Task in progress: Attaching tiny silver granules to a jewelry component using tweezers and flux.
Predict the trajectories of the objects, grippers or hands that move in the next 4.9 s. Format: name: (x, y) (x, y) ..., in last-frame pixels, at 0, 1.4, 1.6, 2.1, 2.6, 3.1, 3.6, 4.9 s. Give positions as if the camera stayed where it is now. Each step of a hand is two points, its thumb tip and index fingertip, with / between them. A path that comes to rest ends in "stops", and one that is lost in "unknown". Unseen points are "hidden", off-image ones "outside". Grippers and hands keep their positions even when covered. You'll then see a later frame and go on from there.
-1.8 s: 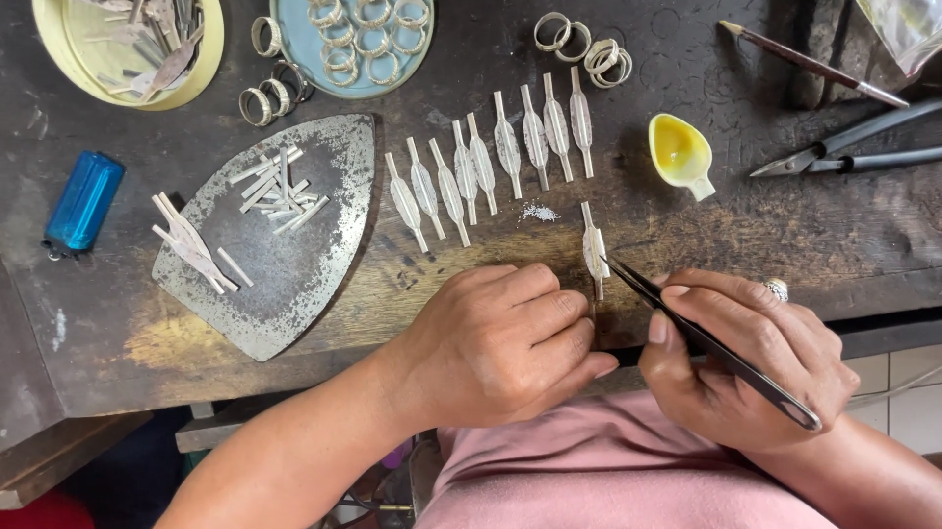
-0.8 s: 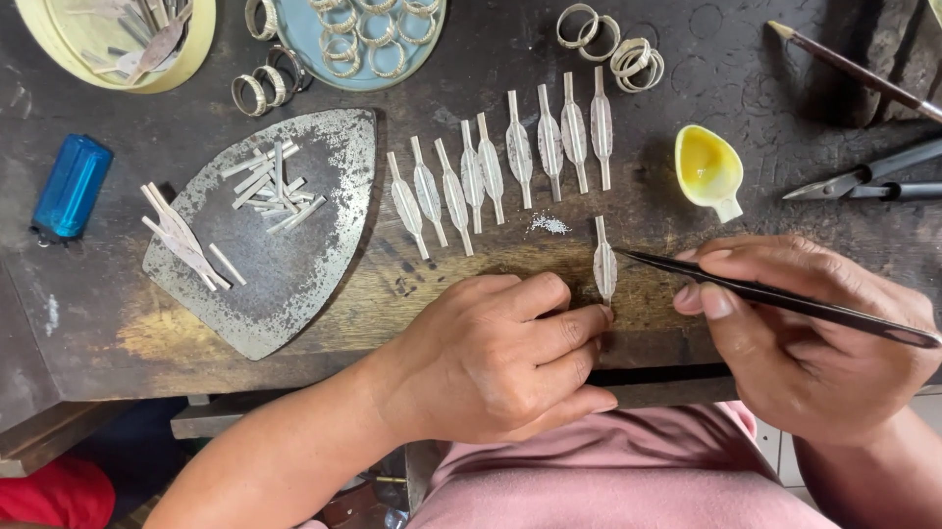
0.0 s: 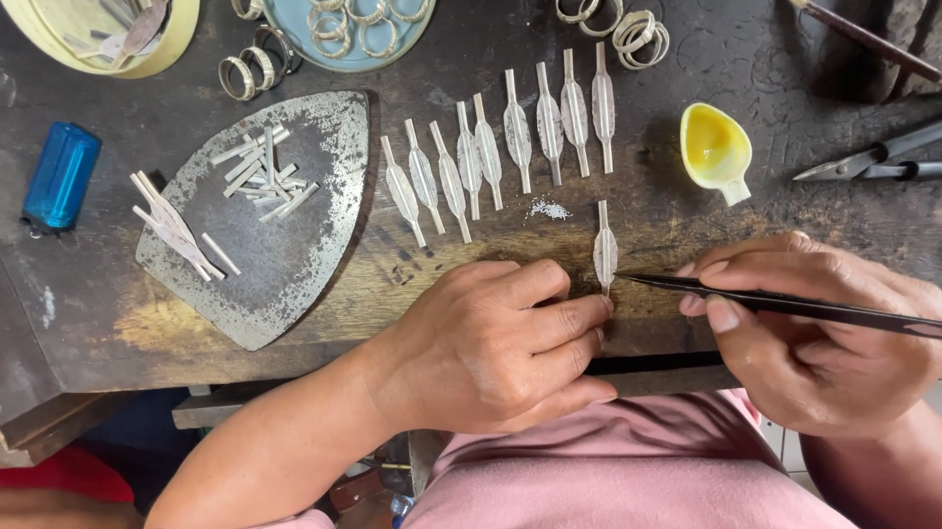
black metal tweezers: (783, 303) (777, 283) (776, 296) (775, 299) (779, 308) (780, 311) (776, 310) (827, 300)
left hand: (620, 392)/(572, 346) (622, 388)/(568, 348) (623, 388)/(568, 351) (623, 344)/(574, 311) (603, 285)/(623, 258) (609, 286)/(625, 255) (606, 283)/(623, 254) (593, 352)/(594, 335)
right hand: (715, 286)/(712, 270) (709, 269)/(718, 244) (715, 285)/(715, 260) (715, 284)/(708, 261) (712, 291)/(705, 278) (697, 295)/(693, 280) (706, 297)/(700, 283) (747, 291)/(752, 263)

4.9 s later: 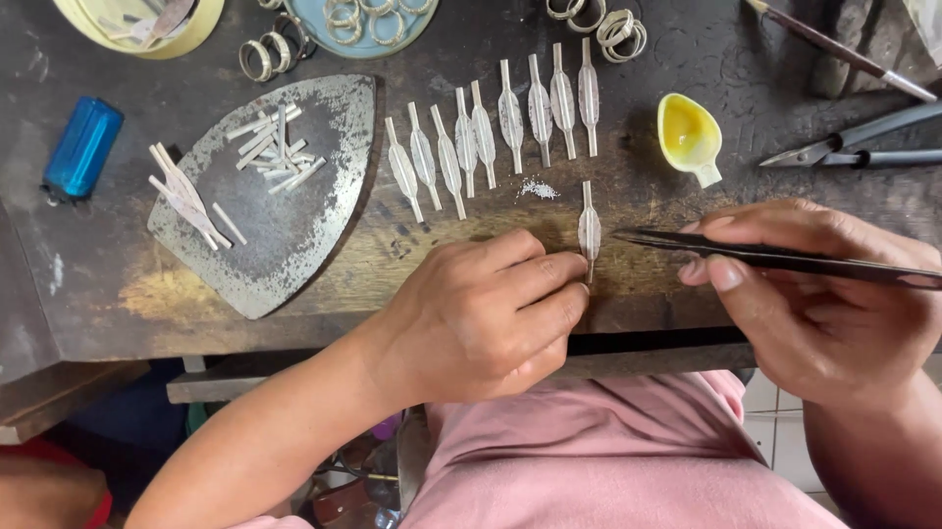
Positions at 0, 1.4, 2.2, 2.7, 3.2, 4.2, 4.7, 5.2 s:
black metal tweezers: (783, 259) (751, 223) (738, 252) (795, 240) (722, 249) (689, 240) stops
left hand: (572, 311)/(574, 295) (604, 337)/(595, 305) (598, 332)/(594, 304) (604, 338)/(598, 311) (590, 314)/(577, 281) (610, 293)/(588, 242) (611, 296)/(591, 246) (615, 296)/(596, 247)
right hand: (713, 254)/(718, 229) (696, 220)/(694, 206) (688, 252)/(680, 234) (772, 255)/(747, 221) (750, 259)/(648, 234) (733, 246)/(628, 230) (727, 250)/(629, 228) (709, 245)/(629, 233)

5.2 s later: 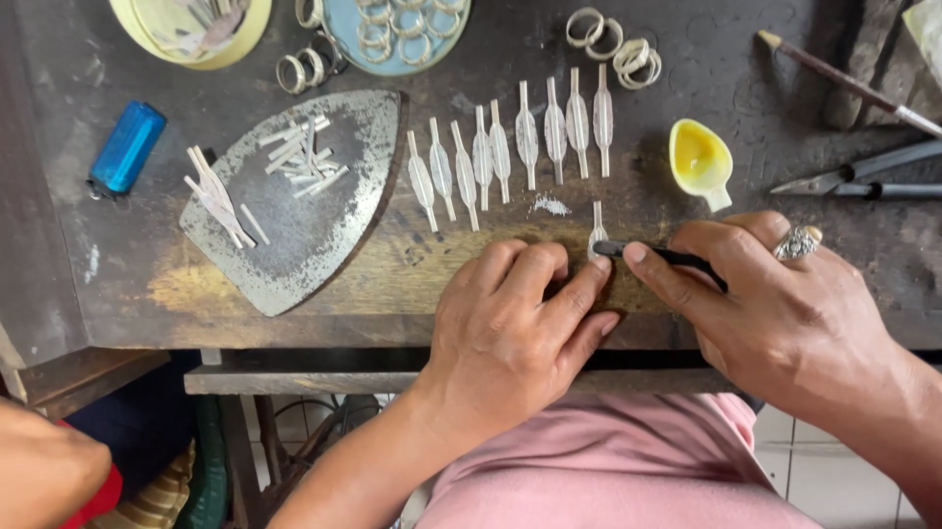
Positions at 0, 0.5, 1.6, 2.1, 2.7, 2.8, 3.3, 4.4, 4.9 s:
black metal tweezers: (695, 262) (697, 259) (702, 268) (692, 268) (796, 264) (809, 265) (892, 290) (846, 272) (781, 232)
leaf-shaped silver ring blank: (598, 247) (598, 247) (598, 247) (598, 247) (601, 247) (601, 245) (592, 250) (587, 282) (580, 276)
small narrow silver strip: (598, 242) (598, 242) (598, 242) (598, 242) (598, 242) (598, 242) (587, 242) (585, 276) (580, 273)
left hand: (616, 307)/(600, 258) (600, 331)/(586, 301) (596, 328)/(580, 308) (596, 328)/(580, 306) (616, 338)/(602, 303) (616, 342)/(609, 305) (571, 316)/(553, 297) (551, 304)/(534, 307) (540, 295)/(527, 302)
right hand: (713, 262)/(635, 247) (728, 259)/(630, 246) (726, 266)/(640, 257) (715, 272)/(633, 254) (754, 273)/(776, 215) (772, 277)/(798, 213) (828, 293)/(815, 260) (814, 281)/(788, 261) (738, 224)/(730, 215)

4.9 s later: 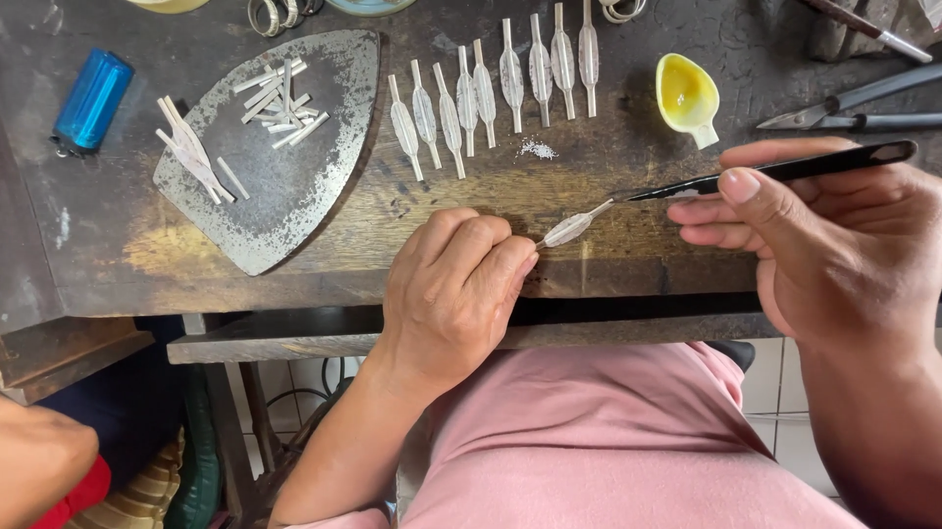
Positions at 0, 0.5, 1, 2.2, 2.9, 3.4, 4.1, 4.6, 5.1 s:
black metal tweezers: (765, 175) (767, 160) (787, 151) (713, 243) (717, 256) (716, 247) (713, 217) (760, 208) (792, 218)
leaf-shaped silver ring blank: (568, 228) (578, 230) (584, 233) (597, 266) (612, 270) (619, 278) (622, 225) stops
small narrow silver strip: (568, 226) (579, 228) (583, 227) (549, 216) stops
left hand: (529, 245)/(516, 255) (547, 265)/(521, 237) (541, 240)/(534, 244) (546, 275)/(551, 270) (570, 292)/(596, 272) (576, 300)/(593, 274) (512, 264)/(504, 244) (522, 253)/(514, 238) (543, 283)/(527, 265)
right hand: (723, 169)/(715, 163) (742, 147)/(729, 161) (755, 144)/(740, 157) (650, 256)/(651, 256) (659, 270)/(662, 288) (666, 266)/(669, 305) (671, 215)/(744, 250) (705, 195)/(731, 198) (885, 203)/(760, 183)

